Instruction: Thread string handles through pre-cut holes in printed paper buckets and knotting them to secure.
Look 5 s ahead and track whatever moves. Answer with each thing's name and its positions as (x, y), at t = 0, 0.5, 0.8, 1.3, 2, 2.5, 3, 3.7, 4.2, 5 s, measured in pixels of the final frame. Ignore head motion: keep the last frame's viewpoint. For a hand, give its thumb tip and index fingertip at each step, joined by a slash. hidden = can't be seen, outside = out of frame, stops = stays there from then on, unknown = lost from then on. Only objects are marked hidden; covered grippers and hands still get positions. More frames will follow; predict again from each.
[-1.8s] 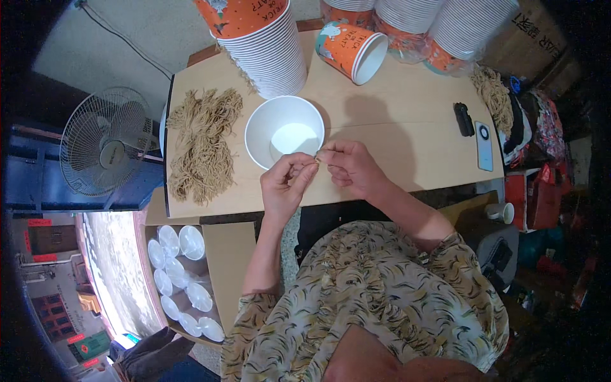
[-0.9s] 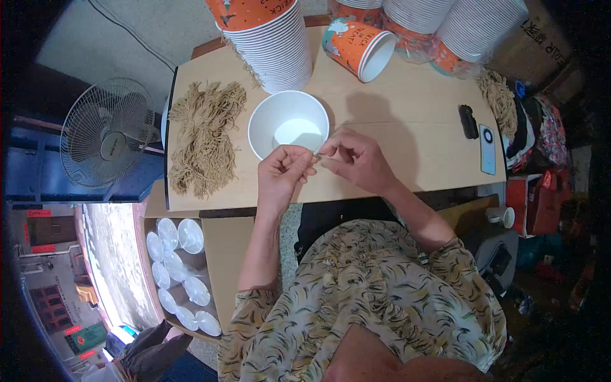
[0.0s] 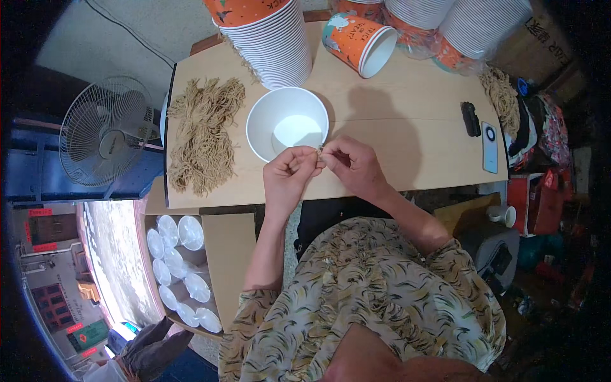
tan string handle: (320, 151) (323, 153) (324, 156) (321, 159) (321, 164) (321, 162) (322, 160) (322, 158) (337, 164) (357, 147)
left hand: (314, 156)/(315, 151) (318, 159)/(319, 152) (317, 161)/(318, 154) (314, 163)/(315, 158) (315, 167)/(314, 162) (317, 167)/(316, 162) (316, 165)/(317, 159) (312, 163)/(316, 156) (329, 171)/(329, 163) (313, 169)/(305, 157)
right hand: (326, 158)/(330, 155) (328, 149)/(326, 157) (328, 145)/(329, 155) (324, 155)/(320, 155) (326, 161)/(324, 164) (324, 160)/(323, 161) (324, 156)/(324, 160) (329, 150)/(330, 156) (343, 167)/(347, 164) (407, 146)/(402, 145)

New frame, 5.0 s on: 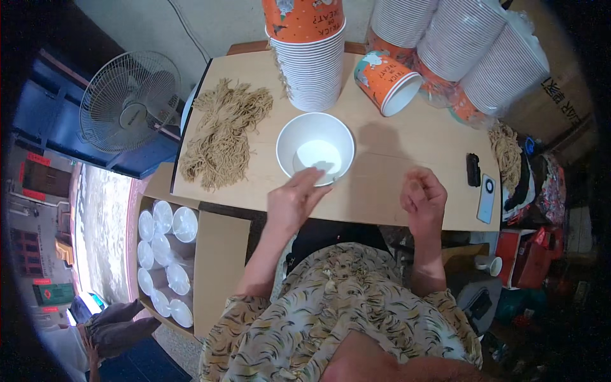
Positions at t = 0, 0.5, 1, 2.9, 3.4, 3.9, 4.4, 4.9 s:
orange printed paper bucket: (315, 148) (315, 148) (315, 148) (315, 148) (285, 142) (291, 160) (293, 164) (296, 163)
tan string handle: (368, 176) (349, 146) (346, 144) (345, 143) (297, 142) (333, 176) stops
left hand: (323, 188)/(318, 176) (359, 198)/(358, 177) (335, 219)/(335, 219) (282, 191)/(285, 184) (282, 185)/(284, 176) (293, 208)/(293, 203) (296, 211)/(294, 207) unknown
right hand: (412, 182)/(407, 181) (395, 179)/(377, 173) (388, 179)/(378, 175) (364, 168)/(361, 172) (303, 136)/(305, 139) (310, 193)/(313, 194) stops

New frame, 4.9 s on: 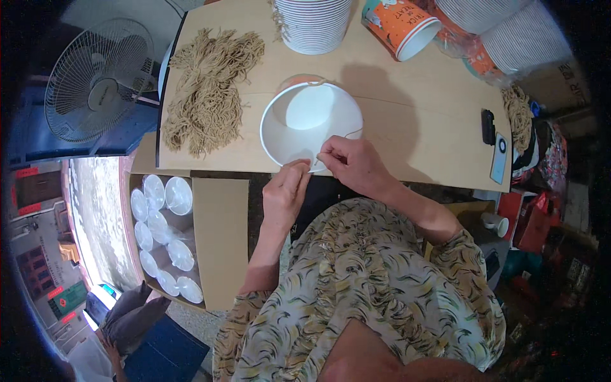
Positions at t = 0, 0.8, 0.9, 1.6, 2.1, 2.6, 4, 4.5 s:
orange printed paper bucket: (316, 121) (325, 114) (323, 113) (306, 101) (310, 102) (313, 100) (308, 97) (324, 100)
tan string handle: (349, 134) (326, 158) (337, 107) (326, 91) (312, 100) (320, 99) (313, 99) (337, 99)
right hand: (323, 155)/(328, 155) (334, 161)/(334, 155) (357, 143)/(354, 135) (331, 152)/(327, 147) (324, 150)/(320, 147) (332, 152)/(322, 152) (336, 154)/(333, 152) (342, 152)/(341, 152)

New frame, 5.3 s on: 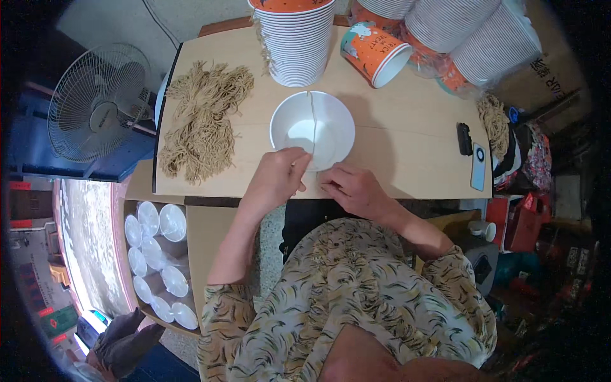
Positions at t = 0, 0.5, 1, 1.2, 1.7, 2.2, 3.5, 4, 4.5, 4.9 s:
orange printed paper bucket: (312, 129) (320, 127) (323, 131) (323, 131) (316, 120) (317, 132) (317, 130) (327, 137) stops
tan string handle: (314, 129) (330, 129) (327, 128) (328, 124) (312, 146) (315, 157) (322, 148) (316, 146) (315, 150) (317, 143)
left hand: (311, 160)/(312, 161) (319, 165)/(320, 168) (314, 155)/(321, 146) (316, 160)/(324, 147) (315, 162)/(321, 137) (309, 155)/(307, 125) (312, 155)/(314, 153) (312, 155)/(312, 149) (313, 155)/(310, 151) (304, 152)/(303, 150)
right hand: (326, 188)/(329, 183) (325, 185)/(328, 180) (321, 192)/(324, 187) (321, 191)/(323, 186) (324, 154)/(328, 154) (325, 155)/(325, 154) (331, 140)/(332, 143) (323, 144)/(323, 147) (321, 150)/(321, 153) (326, 134)/(325, 136)

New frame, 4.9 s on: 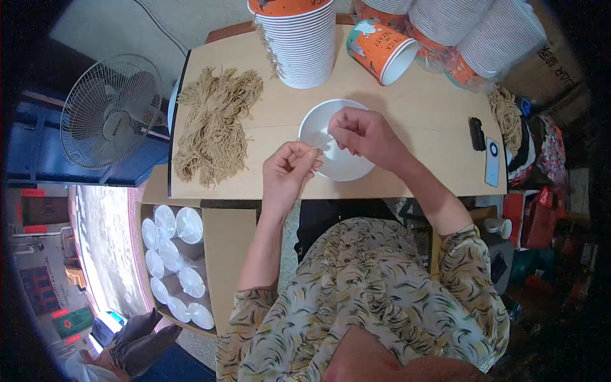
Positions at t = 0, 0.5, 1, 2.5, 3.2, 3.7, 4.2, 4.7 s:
orange printed paper bucket: (334, 141) (340, 131) (339, 132) (339, 143) (341, 146) stops
tan string handle: (326, 143) (350, 131) (347, 135) (331, 159) (332, 157) (331, 158) (335, 158) (336, 148)
left hand: (313, 153)/(312, 151) (316, 153)/(315, 146) (318, 157)/(318, 151) (325, 161)/(326, 156) (325, 162)/(322, 160) (326, 161)/(323, 159) (324, 159)/(326, 155) (330, 158)/(332, 151)
right hand: (333, 134)/(333, 136) (328, 160)/(330, 150) (333, 157)/(335, 155) (333, 154)/(330, 156) (335, 155)/(335, 161) (333, 154)/(333, 157) (337, 149)/(336, 153) (340, 142)/(343, 145)

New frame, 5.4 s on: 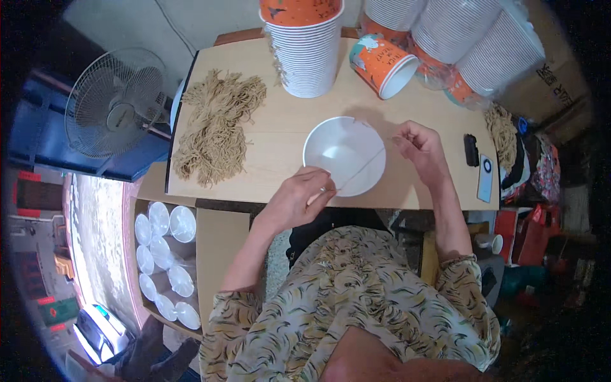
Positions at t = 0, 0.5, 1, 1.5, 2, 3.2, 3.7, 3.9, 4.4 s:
orange printed paper bucket: (345, 156) (352, 139) (386, 31) outside outside outside stops
tan string handle: (368, 163) (339, 95) (298, 20) outside hidden hidden hidden hidden hidden
left hand: (330, 192)/(330, 188) (299, 151)/(306, 145) (282, 54)/(298, 42) outside (227, 10)/(243, 9) (353, 145)/(381, 84) (384, 69)/(383, 57) (385, 80)/(385, 65) (385, 92)/(388, 72)
right hand: (392, 141)/(393, 143) (369, 122)/(368, 56) (418, 108)/(466, 1) unknown

